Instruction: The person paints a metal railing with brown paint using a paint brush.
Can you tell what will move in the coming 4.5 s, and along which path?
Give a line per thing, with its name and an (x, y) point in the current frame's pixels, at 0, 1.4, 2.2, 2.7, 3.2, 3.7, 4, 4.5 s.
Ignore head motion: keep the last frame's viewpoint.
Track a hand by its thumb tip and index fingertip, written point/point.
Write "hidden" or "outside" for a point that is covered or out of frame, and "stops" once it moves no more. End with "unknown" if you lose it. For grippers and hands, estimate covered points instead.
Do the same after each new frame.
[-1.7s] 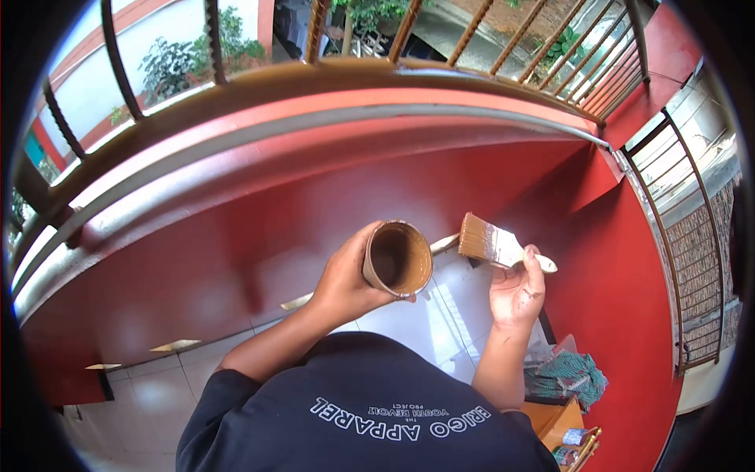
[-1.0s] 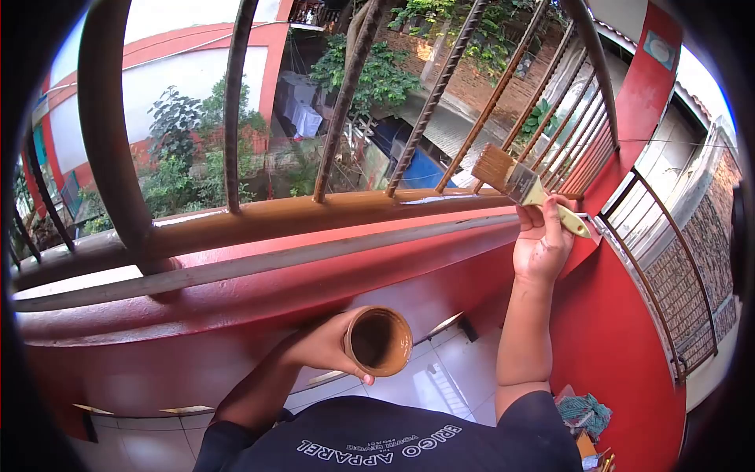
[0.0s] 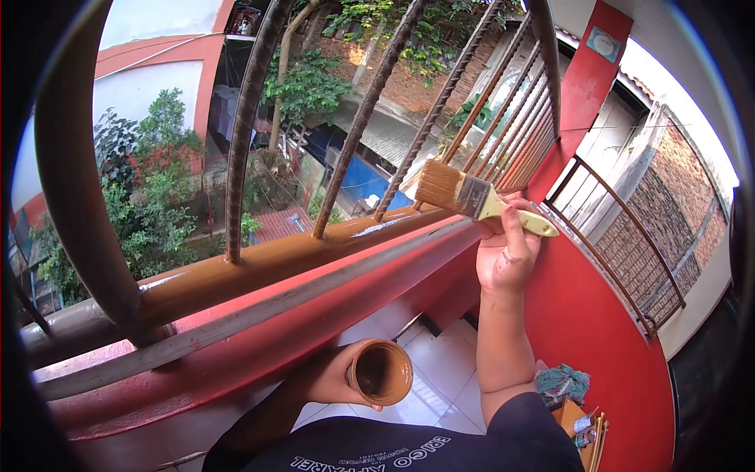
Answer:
paint brush with pale handle: (484, 201) (461, 230) (483, 177) (481, 179) (417, 237) (490, 158) (506, 145) (499, 143)
right hand: (515, 209)/(516, 202) (466, 243)/(479, 239) (490, 188)/(501, 184) (495, 187)/(503, 184) (426, 235)/(432, 230) (504, 166)/(512, 160) (513, 154)/(520, 150) (508, 154)/(518, 148)

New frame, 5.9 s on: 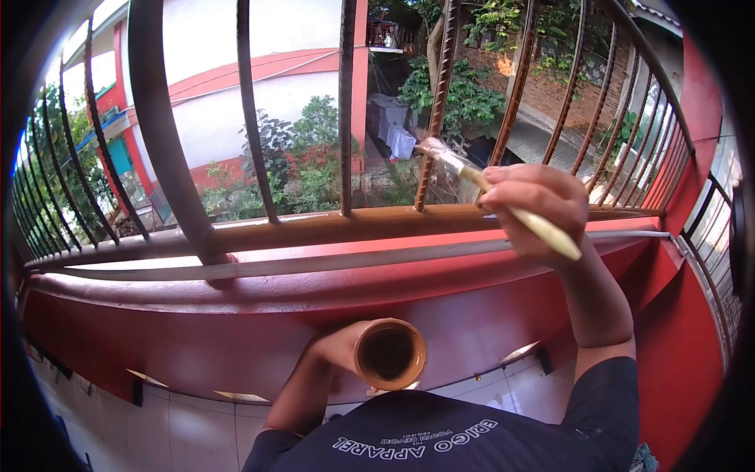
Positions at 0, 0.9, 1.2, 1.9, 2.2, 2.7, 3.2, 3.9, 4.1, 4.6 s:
plastic cup of brown paint: (390, 354) (385, 363) (382, 364) (374, 372) (375, 369) (395, 361) (494, 369) (526, 376) (522, 372) (505, 368)
paint brush with pale handle: (481, 185) (534, 124) (520, 107) (475, 63) (417, 199) (584, 290) (578, 385) (560, 363) stops
left hand: (376, 389)/(411, 333) (364, 395)/(409, 341) (363, 397)/(408, 345) (357, 399)/(401, 359) (356, 397)/(401, 356) (381, 396)/(416, 347) (496, 402)/(501, 352) (521, 393)/(530, 355) (521, 388)/(524, 353) (506, 386)/(504, 346)
right hand: (490, 202)/(493, 194) (561, 127)/(564, 120) (532, 104)/(541, 99) (478, 60)/(478, 51) (427, 201)/(415, 195) (588, 301)/(599, 298) (584, 392)/(594, 390) (551, 362)/(557, 357) (566, 359)/(571, 357) (568, 360)/(575, 357)

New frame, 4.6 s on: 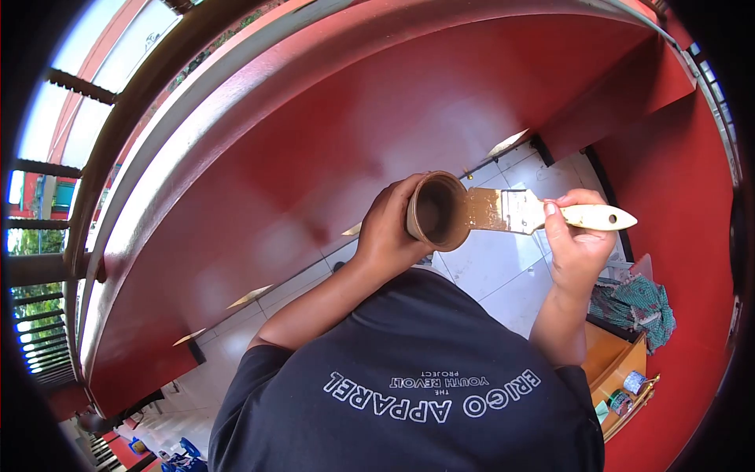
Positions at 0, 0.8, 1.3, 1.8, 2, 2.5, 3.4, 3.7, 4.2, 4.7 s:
plastic cup of brown paint: (438, 211) (175, 297) (178, 303) (184, 303) (187, 302) (186, 305) stops
left hand: (450, 239)/(424, 175) (185, 344)/(179, 265) (188, 349)/(184, 278) (195, 347)/(189, 280) (197, 345)/(191, 276) (198, 346)/(188, 283) (196, 349)/(189, 286) (200, 345)/(192, 284) (197, 348)/(191, 286) (197, 346)/(188, 289)

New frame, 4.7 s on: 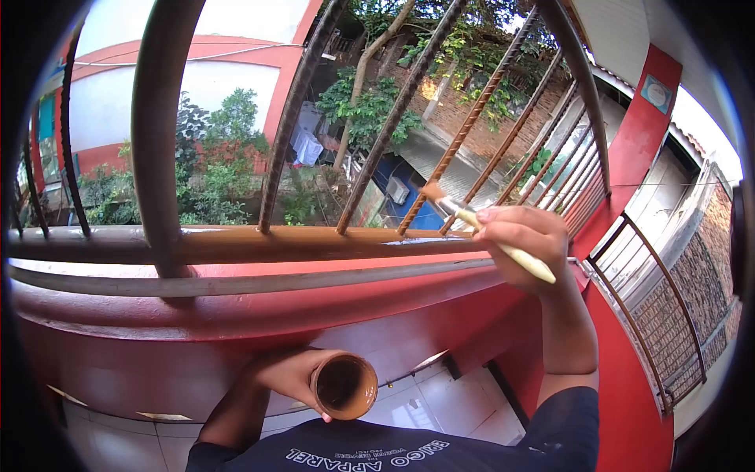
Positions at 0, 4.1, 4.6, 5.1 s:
paint brush with pale handle: (478, 224) (470, 246) (461, 217) (429, 213)
right hand: (486, 235)/(486, 234) (470, 249)/(481, 246) (469, 220)/(478, 215) (429, 214)/(434, 209)

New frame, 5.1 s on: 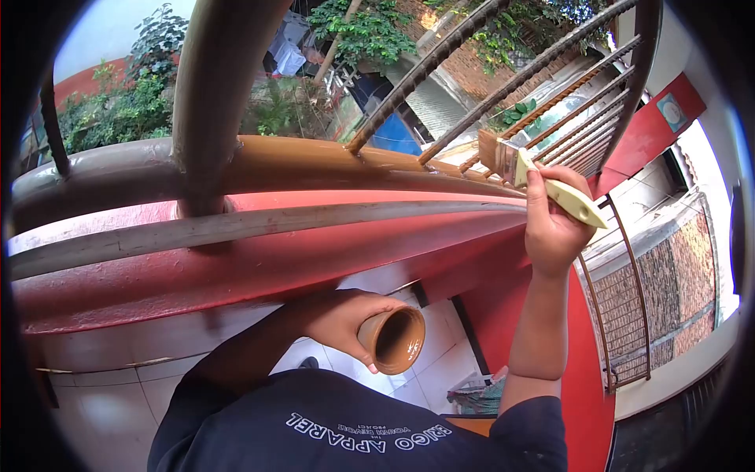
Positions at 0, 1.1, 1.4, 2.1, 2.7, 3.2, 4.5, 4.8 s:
plastic cup of brown paint: (393, 339) (393, 338) (392, 337) (389, 333) (371, 349) (414, 427) (398, 421) (379, 388)
paint brush with pale handle: (531, 173) (621, 120) (548, 183) (556, 270) (481, 429) (477, 438) (463, 420) (452, 404)
left hand: (372, 373)/(412, 316) (374, 373)/(413, 319) (371, 373)/(409, 320) (373, 371)/(407, 317) (369, 385)/(391, 340) (418, 453)/(416, 417) (404, 449)/(407, 399) (386, 419)/(381, 367)
right hand: (529, 173)/(538, 172) (620, 127)/(625, 123) (560, 183)/(568, 182) (554, 283)/(563, 284) (485, 432)/(488, 432) (477, 440)/(488, 434) (468, 425)/(473, 423) (461, 413)/(469, 408)

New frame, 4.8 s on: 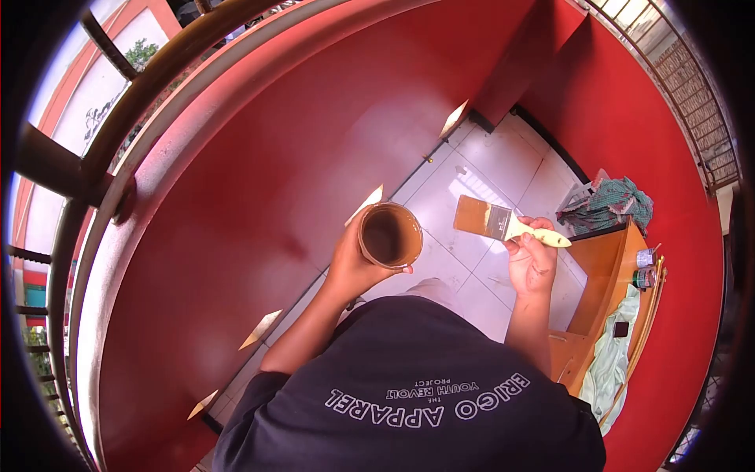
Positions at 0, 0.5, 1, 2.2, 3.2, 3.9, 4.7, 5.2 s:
plastic cup of brown paint: (390, 235) (409, 179) (429, 156) (410, 172) (423, 160) (383, 117) (346, 194) (326, 197)
paint brush with pale handle: (510, 225) (470, 161) (502, 132) (523, 158) (518, 148) (513, 160) (488, 165) (487, 166)
left hand: (418, 273)/(383, 208) (438, 203)/(401, 153) (456, 173)/(416, 134) (439, 206)/(396, 144) (454, 190)/(406, 129) (423, 147)/(370, 92) (394, 221)/(339, 170) (368, 218)/(327, 179)
right hand: (527, 235)/(536, 224) (494, 161)/(494, 149) (518, 129)/(518, 120) (542, 172)/(554, 155) (535, 149)/(539, 140) (527, 160)/(530, 152) (500, 164)/(503, 153) (495, 166)/(500, 158)

